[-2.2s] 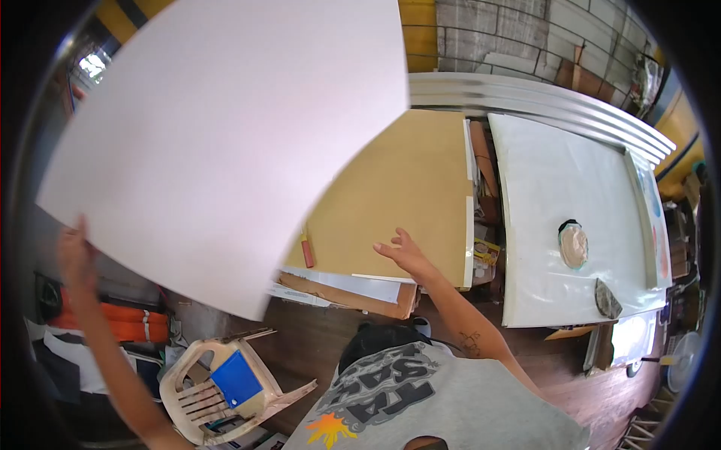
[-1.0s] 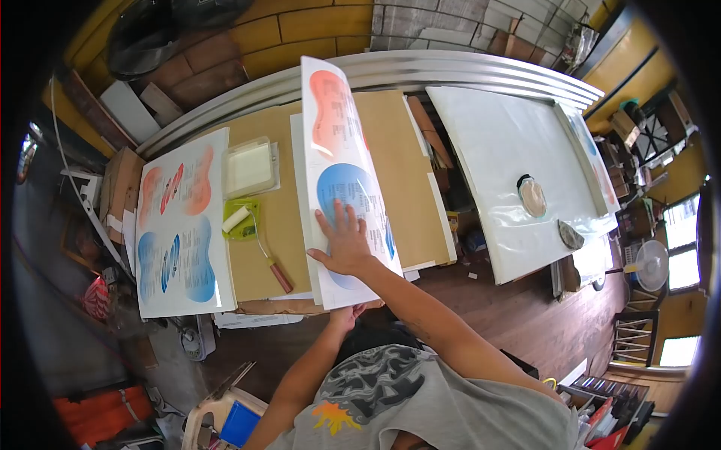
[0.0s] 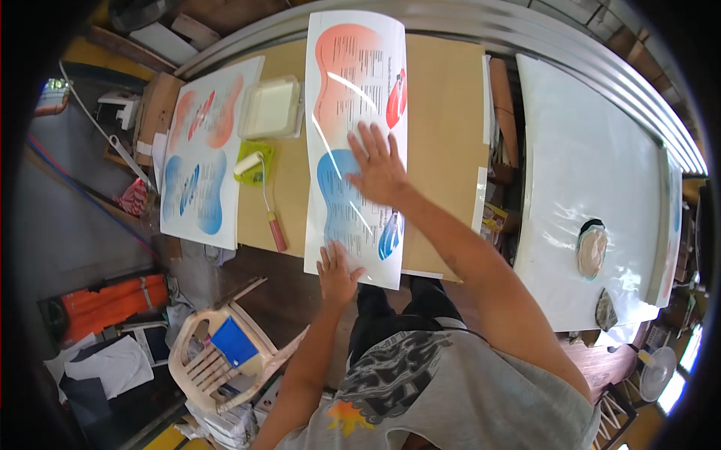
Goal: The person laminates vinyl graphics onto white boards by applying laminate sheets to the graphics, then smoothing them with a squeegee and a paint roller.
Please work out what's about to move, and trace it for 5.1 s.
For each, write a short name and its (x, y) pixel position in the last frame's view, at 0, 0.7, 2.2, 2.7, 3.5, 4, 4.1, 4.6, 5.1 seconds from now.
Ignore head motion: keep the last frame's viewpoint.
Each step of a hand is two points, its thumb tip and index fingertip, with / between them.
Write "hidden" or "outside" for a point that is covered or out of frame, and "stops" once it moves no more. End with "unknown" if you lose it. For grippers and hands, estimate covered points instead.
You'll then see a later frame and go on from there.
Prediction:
large white sheet with red and blue print on one side: (356, 152) (371, 142) (381, 152) (372, 153) (369, 142) (369, 157) (371, 166) (368, 162) (389, 180)
cloth-wrapped smoothing pad with black tip: (591, 249) (591, 249) (591, 250) (532, 215) (434, 43) (409, 242) (400, 266) (567, 278) (603, 268)
right hand: (349, 173)/(353, 135) (366, 169)/(368, 136) (577, 221)/(600, 224) (541, 225)/(547, 215) (413, 47)/(423, 43) (393, 252)/(392, 241) (385, 280)/(386, 268) (539, 309)/(563, 306) (466, 292)/(465, 258)

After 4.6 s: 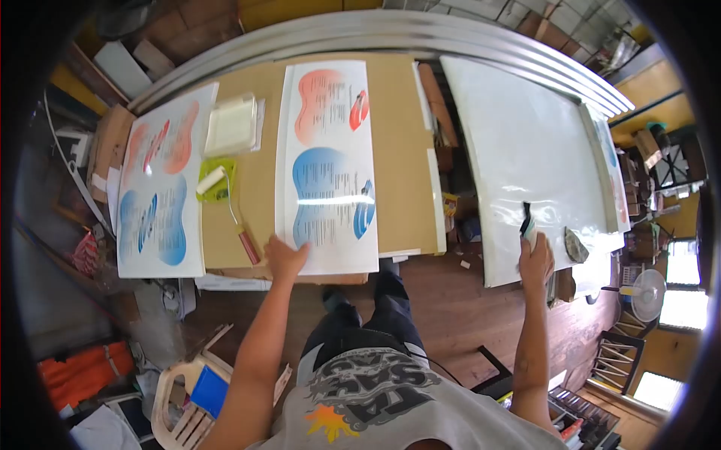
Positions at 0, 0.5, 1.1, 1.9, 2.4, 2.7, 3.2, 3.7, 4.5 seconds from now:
large white sheet with red and blue print on one side: (327, 163) (365, 150) (365, 149) (351, 148) (338, 138) (328, 139) stops
cloth-wrapped smoothing pad with black tip: (528, 228) (557, 208) stops
small paint roller with red and yellow handle: (211, 180) (211, 180) (211, 180) (211, 180) (211, 180) (214, 179) (213, 176) (216, 121) (225, 128)
left hand: (307, 245)/(272, 234) (389, 232)/(385, 221) (351, 266)/(333, 210) unknown
right hand: (519, 241)/(537, 232) (459, 213)/(443, 205) (439, 196)/(448, 185) (434, 183)/(436, 170) (320, 193)/(326, 177) (234, 249)/(247, 238) (241, 222)/(248, 231) (232, 167)/(241, 170) (240, 157)/(250, 157)

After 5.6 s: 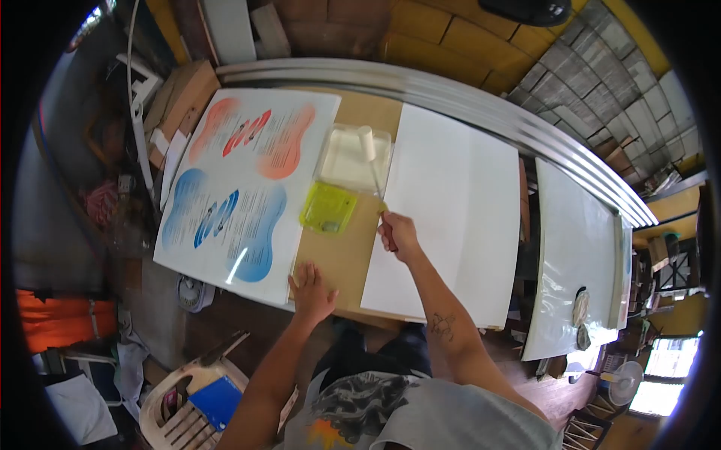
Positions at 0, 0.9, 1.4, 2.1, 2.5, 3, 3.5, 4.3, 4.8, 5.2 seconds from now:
large white sheet with red and blue print on one side: (453, 214) (468, 220) (466, 210) (466, 213) (466, 217) (467, 215) stops
small paint roller with red and yellow handle: (367, 144) (517, 206) (519, 154) (522, 174) (522, 178) (517, 152) (516, 150) (506, 152) (515, 168) (516, 148)
left hand: (334, 292)/(314, 267) (453, 261)/(446, 229) (452, 259)/(442, 230) (452, 260)/(444, 231) (450, 265)/(443, 235) unknown
right hand: (386, 212)/(376, 216) (525, 259)/(528, 249) (529, 192)/(529, 190) (537, 217)/(537, 211) (536, 219)/(536, 214) (535, 186)/(532, 184) (533, 184)/(531, 181) (524, 190)/(523, 191) (533, 210)/(534, 204) (528, 184)/(527, 183)

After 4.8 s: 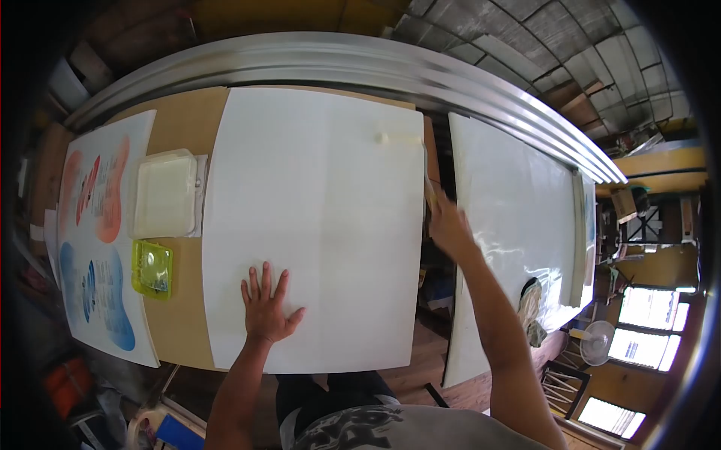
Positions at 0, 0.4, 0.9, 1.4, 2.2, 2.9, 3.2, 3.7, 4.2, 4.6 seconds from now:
large white sheet with red and blue print on one side: (317, 227) (320, 227) (313, 227) (308, 225) (310, 234) (311, 235) (314, 233) (309, 232) (298, 239) (299, 241)
small paint roller with red and yellow handle: (401, 139) (408, 105) (350, 138) (344, 94) (347, 115) (379, 187) (359, 162) (362, 240) (336, 295) (350, 167)
right hand: (434, 207)/(437, 194) (427, 161)/(428, 158) (382, 210)/(386, 190) (364, 150)/(366, 147) (388, 178)/(388, 167) (445, 245)/(439, 226) (435, 201)/(429, 188) (396, 325)/(402, 301) (349, 381)/(362, 358) (372, 248)/(378, 236)

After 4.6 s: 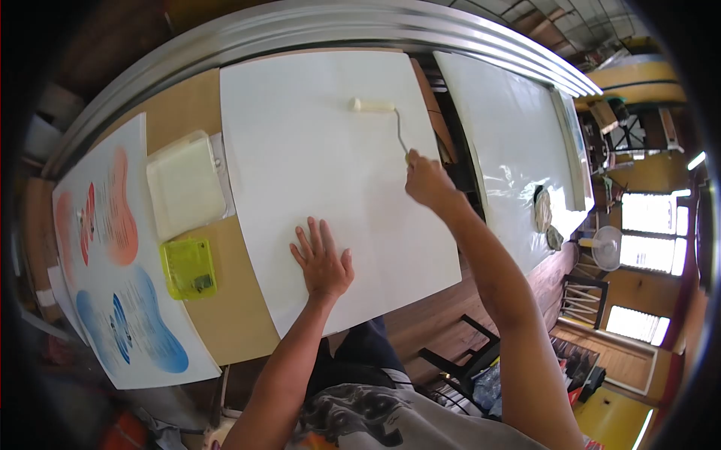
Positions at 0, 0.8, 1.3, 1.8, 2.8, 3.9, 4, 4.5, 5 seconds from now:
large white sheet with red and blue print on one side: (340, 186) (341, 174) (349, 173) (352, 167) (358, 173) (356, 202) (354, 205) (353, 213) hidden
small paint roller with red and yellow handle: (373, 107) (371, 116) (368, 91) (428, 152) (408, 109) (393, 172) (394, 226) (453, 258) (411, 260)
left hand: (347, 251)/(322, 224) (349, 250)/(322, 223) (350, 249)/(324, 222) (349, 247)/(324, 220) (351, 246)/(327, 219) (348, 250)/(326, 224) (346, 252)/(324, 224) (358, 304)/(340, 265) unknown
right hand: (412, 172)/(413, 162) (407, 190)/(412, 165) (411, 162)/(409, 138) (467, 224)/(468, 203) (442, 180)/(442, 156) (419, 255)/(426, 229) (423, 303)/(429, 279) (458, 353)/(454, 346) (429, 339)/(432, 320)

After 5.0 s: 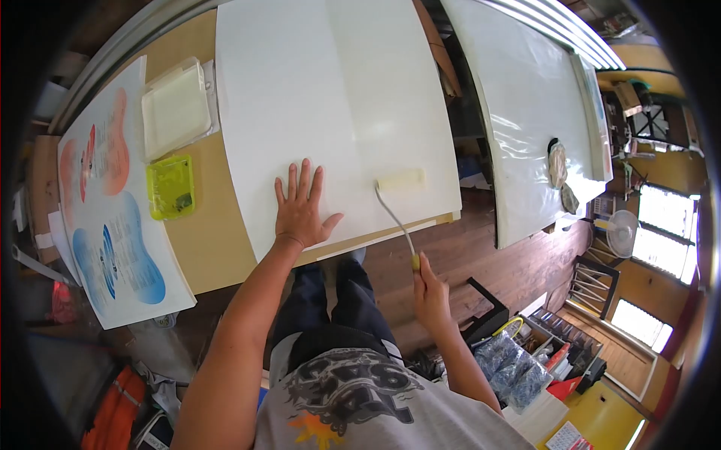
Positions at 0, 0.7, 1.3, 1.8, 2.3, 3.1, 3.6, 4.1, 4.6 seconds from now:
large white sheet with red and blue print on one side: hidden hidden hidden (349, 119) hidden hidden (358, 109) (364, 117) (370, 124)
small paint roller with red and yellow handle: (400, 180) (380, 118) (391, 183) (402, 219) (416, 171) (443, 155) (464, 115) (476, 160) (474, 189)
right hand: (417, 275)/(422, 253) (393, 214)/(397, 198) (397, 280)/(405, 259) (405, 313)/(417, 290) (421, 260)/(425, 243) (443, 242)/(447, 227) (462, 206)/(465, 190) (474, 247)/(477, 232) (468, 272)/(474, 256)

